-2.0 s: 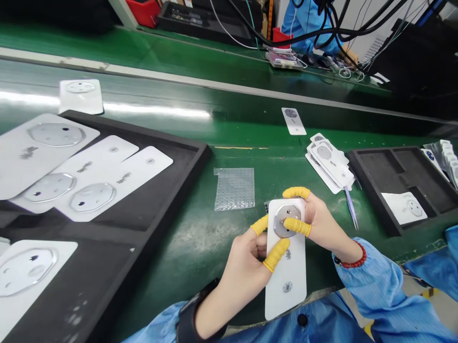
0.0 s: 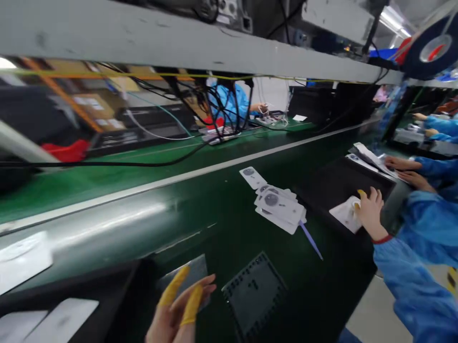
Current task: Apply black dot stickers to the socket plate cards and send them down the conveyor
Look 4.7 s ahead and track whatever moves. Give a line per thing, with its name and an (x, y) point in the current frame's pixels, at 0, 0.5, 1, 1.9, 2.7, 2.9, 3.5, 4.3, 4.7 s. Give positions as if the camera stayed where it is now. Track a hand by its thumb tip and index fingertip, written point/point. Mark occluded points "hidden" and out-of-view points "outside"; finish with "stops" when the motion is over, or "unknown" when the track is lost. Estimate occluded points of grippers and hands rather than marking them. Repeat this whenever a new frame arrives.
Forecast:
white socket plate card: (253, 178) hidden hidden (253, 308) (261, 310) (260, 311) (259, 313) (257, 314) (276, 318)
clear sheet of black dot stickers: (254, 293) (254, 293) (254, 293) (250, 299) (255, 308) (253, 311) (252, 312) hidden hidden

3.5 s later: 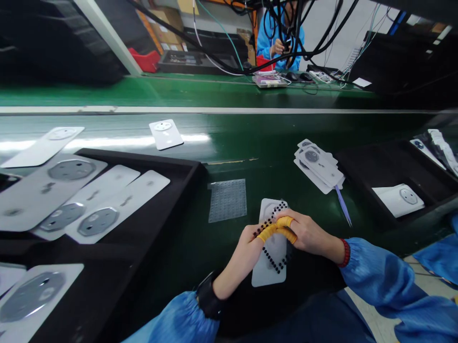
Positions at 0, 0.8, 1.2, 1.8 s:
left hand: (270, 237)/(272, 244) (283, 253)/(269, 223) (286, 266)/(284, 237) (281, 259)/(267, 218)
right hand: (282, 232)/(274, 228) (285, 223)/(285, 221) (278, 237)/(278, 226) (282, 227)/(293, 209)

